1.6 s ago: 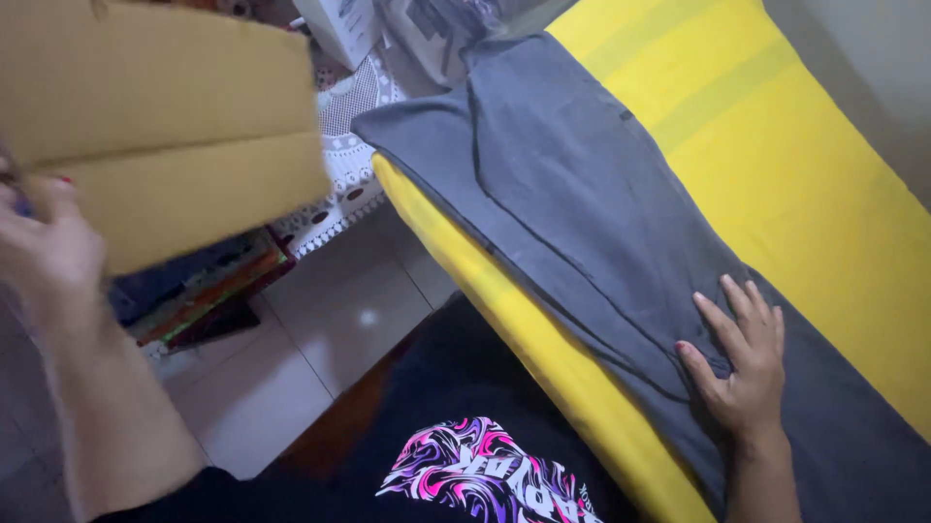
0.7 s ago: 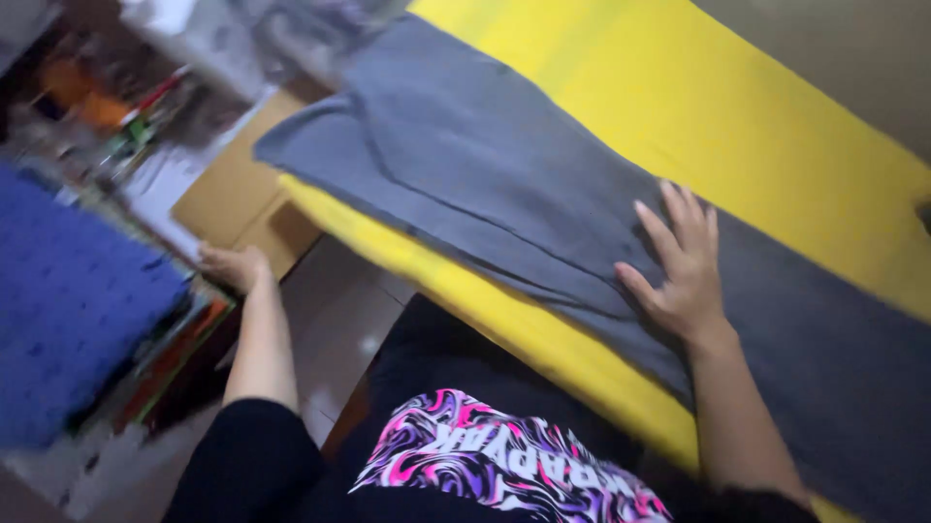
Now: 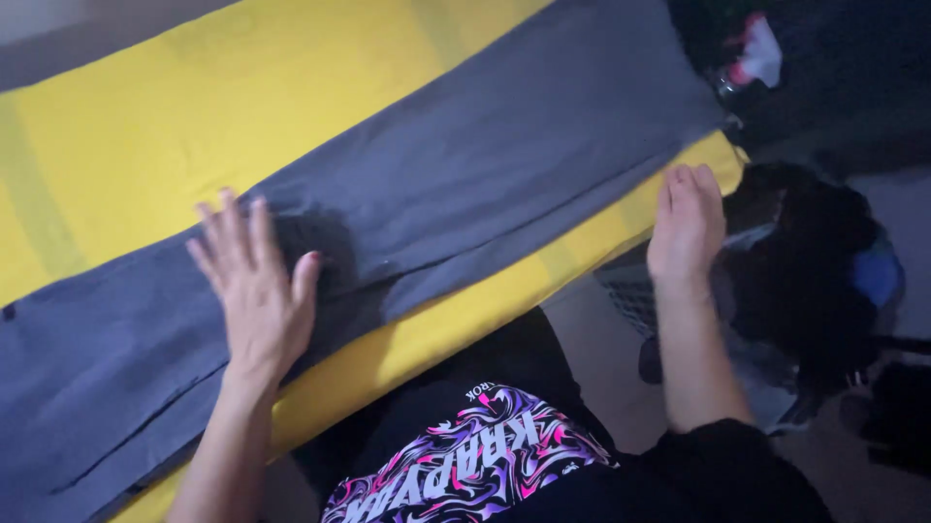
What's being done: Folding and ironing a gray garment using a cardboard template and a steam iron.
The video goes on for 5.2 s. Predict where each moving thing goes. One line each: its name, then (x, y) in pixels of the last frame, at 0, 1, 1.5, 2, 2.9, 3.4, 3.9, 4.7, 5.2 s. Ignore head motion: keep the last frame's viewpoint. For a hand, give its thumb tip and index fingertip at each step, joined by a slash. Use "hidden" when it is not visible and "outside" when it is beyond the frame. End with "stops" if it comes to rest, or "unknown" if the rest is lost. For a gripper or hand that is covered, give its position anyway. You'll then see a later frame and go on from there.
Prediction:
gray ruffled garment: (371, 225) (385, 223) (321, 258) (251, 295) (224, 297) (214, 270) (323, 266) (305, 260) (316, 244)
left hand: (302, 259)/(239, 204) (379, 245)/(304, 198) (393, 162)/(322, 149) outside (31, 360)/(57, 306) (107, 388)/(114, 350) (157, 347)/(162, 319) outside (4, 351)/(62, 320)
right hand: (676, 185)/(694, 158) outside unknown

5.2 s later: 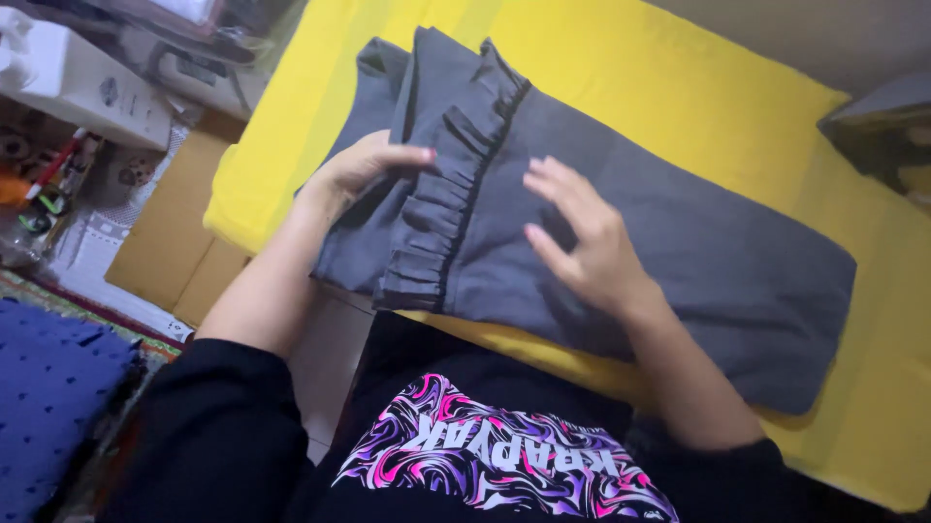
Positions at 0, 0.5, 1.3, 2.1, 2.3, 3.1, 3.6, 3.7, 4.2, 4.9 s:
gray ruffled garment: (582, 225) (567, 235) (664, 285) (702, 311) (707, 313) (644, 265) stops
gray steam iron: (880, 138) (880, 138) (880, 138) (880, 138) (880, 138) (880, 138) (880, 138) (880, 138) (880, 138) (756, 306)
left hand: (412, 123)/(442, 131) (400, 162)/(397, 142) (529, 141)/(538, 104) (845, 240)/(846, 229) (867, 220)/(862, 202) (604, 240)/(618, 164) (499, 118)/(500, 58) (517, 111)/(525, 54) (628, 206)/(652, 154) (617, 196)/(609, 158)
right hand: (526, 233)/(527, 176) (653, 352)/(694, 306) (838, 437)/(865, 426) (786, 443)/(833, 446) (794, 446)/(833, 446) (729, 290)/(792, 239) (727, 348)/(783, 286) (722, 331)/(775, 266) outside (804, 334)/(858, 310)

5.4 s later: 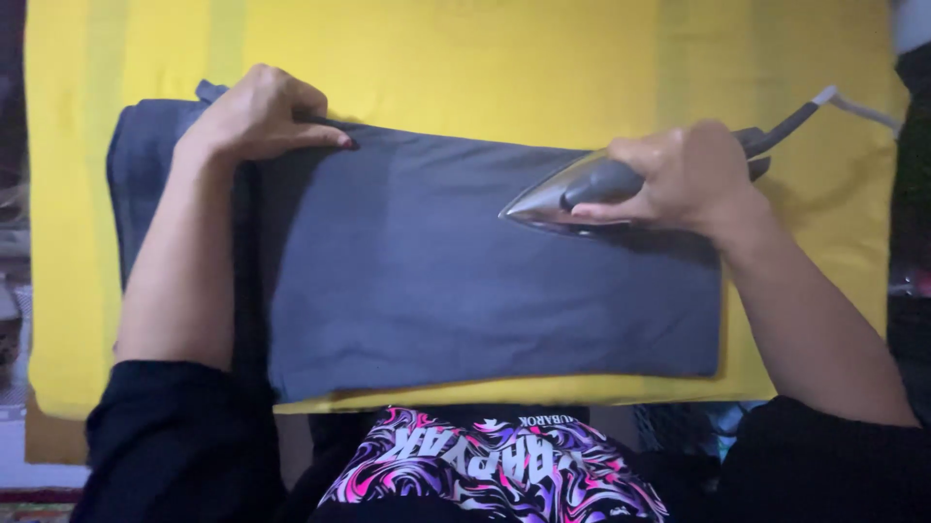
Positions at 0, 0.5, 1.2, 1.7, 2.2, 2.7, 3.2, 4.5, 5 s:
gray steam iron: (611, 192) (533, 195) (454, 148) (501, 145) (485, 194) (516, 284) (447, 289) (659, 235) (727, 153)
left hand: (344, 144)/(311, 128) (317, 135)/(267, 120) (301, 103)/(297, 80) (331, 139)/(321, 103) (401, 346)/(423, 308) (310, 328)/(311, 319) (281, 325)/(279, 322) (527, 224)/(517, 152) (562, 229)/(550, 151)
right hand: (579, 209)/(638, 170) (497, 222)/(553, 178) (397, 144)/(463, 109) (451, 148)/(501, 106) (456, 218)/(501, 170) (484, 329)/(524, 284) (413, 322)/(456, 278) (628, 245)/(687, 229) (701, 115)/(762, 111)

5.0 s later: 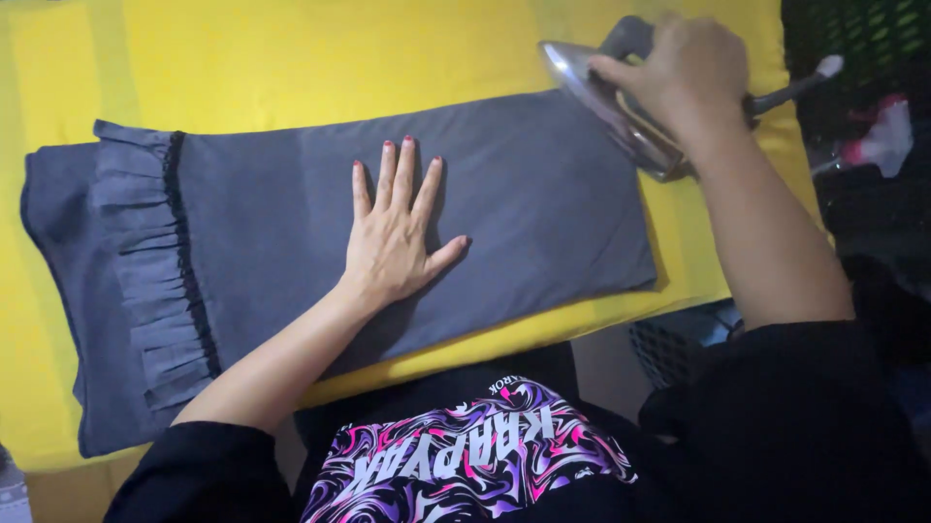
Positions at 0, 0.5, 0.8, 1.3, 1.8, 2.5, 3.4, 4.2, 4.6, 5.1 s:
gray ruffled garment: (342, 254) (342, 254) (342, 254) (272, 277) (221, 288) (173, 323) (278, 272) (313, 285) stops
gray steam iron: (640, 105) (689, 59) (678, 98) (678, 98) (678, 98) (678, 98) (678, 98) (658, 104) (468, 214) (387, 193)
left hand: (466, 240)/(432, 156) (474, 207)/(411, 133) (471, 178)/(394, 126) (363, 211)/(388, 180) (298, 339)/(327, 309) (298, 341)/(293, 296) (196, 280)/(171, 253) (367, 240)/(361, 169) (237, 179)/(160, 135) (194, 163)/(120, 123)
right hand: (599, 73)/(665, 55) (645, 97)/(682, 67) (607, 186)/(607, 163) (289, 196)/(283, 128) (108, 298)/(87, 235) (307, 214)/(266, 157) (409, 226)/(410, 196) (624, 60)/(673, 37) (415, 225)/(466, 182) (305, 220)/(359, 173)

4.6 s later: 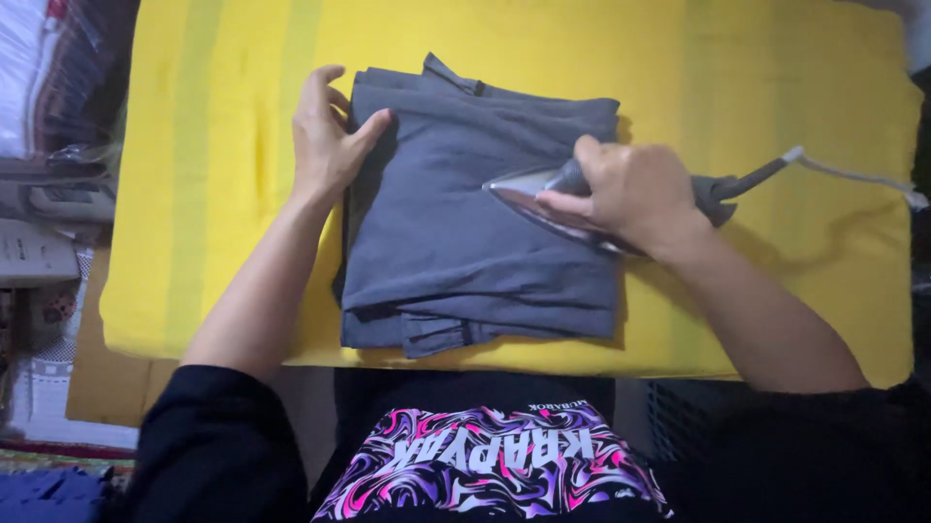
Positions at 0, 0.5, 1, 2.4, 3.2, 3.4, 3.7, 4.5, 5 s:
gray steam iron: (589, 203) (529, 162) (472, 147) (520, 187) (637, 288) (601, 291) (522, 296) (632, 283) (622, 193)
left hand: (390, 121)/(344, 65) (367, 95)/(323, 44) (345, 99)/(318, 75) (401, 252)/(384, 199) (356, 286)/(355, 278) (340, 292)/(337, 290) (338, 301)/(335, 298) (498, 257)/(520, 185) (456, 179)/(445, 113)
right hand: (552, 196)/(610, 168) (466, 163)/(529, 132) (420, 123)/(470, 89) (463, 224)/(508, 179) (599, 284)/(658, 266) (552, 292)/(612, 273) (469, 309)/(525, 288) (572, 283)/(627, 267) (577, 160)/(633, 158)

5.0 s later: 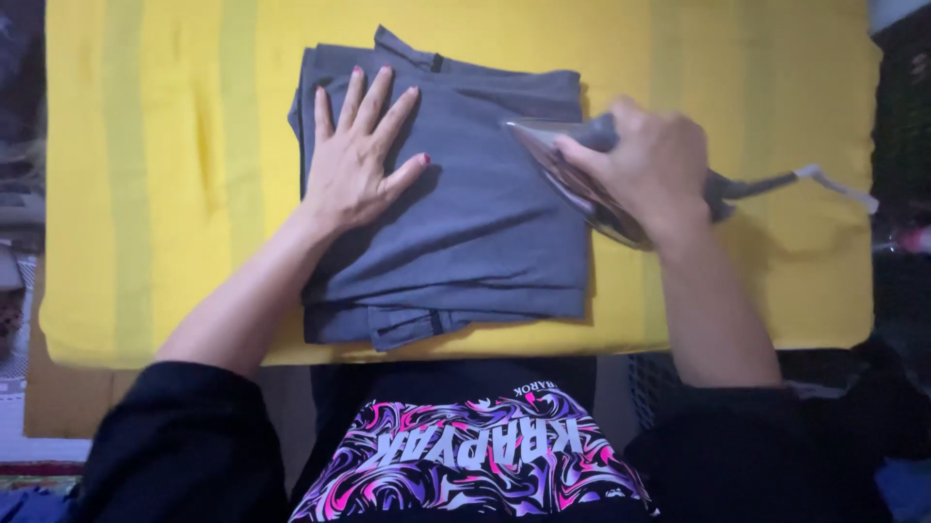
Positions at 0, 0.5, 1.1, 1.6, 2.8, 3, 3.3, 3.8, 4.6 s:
gray ruffled garment: (444, 196) (444, 196) (444, 196) (442, 193) (423, 215) (423, 213) (417, 223) stops
gray steam iron: (604, 177) (589, 80) (720, 102) (706, 97) (679, 108) (671, 107) (565, 219) (447, 126) (550, 205)
left hand: (428, 165)/(412, 92) (415, 164)/(398, 93) (403, 184)/(393, 154) (411, 211)/(396, 209) (315, 48)/(358, 81) (352, 45)/(366, 26) (357, 63)/(358, 37) (304, 106)/(297, 90) (288, 235)/(284, 187)
right hand: (556, 142)/(614, 138) (531, 34)/(587, 14) (668, 95)/(713, 60) (553, 154)/(544, 137) (670, 64)/(723, 47) (660, 65)/(709, 62) (549, 196)/(592, 166) (406, 86)/(469, 63) (519, 176)/(565, 157)

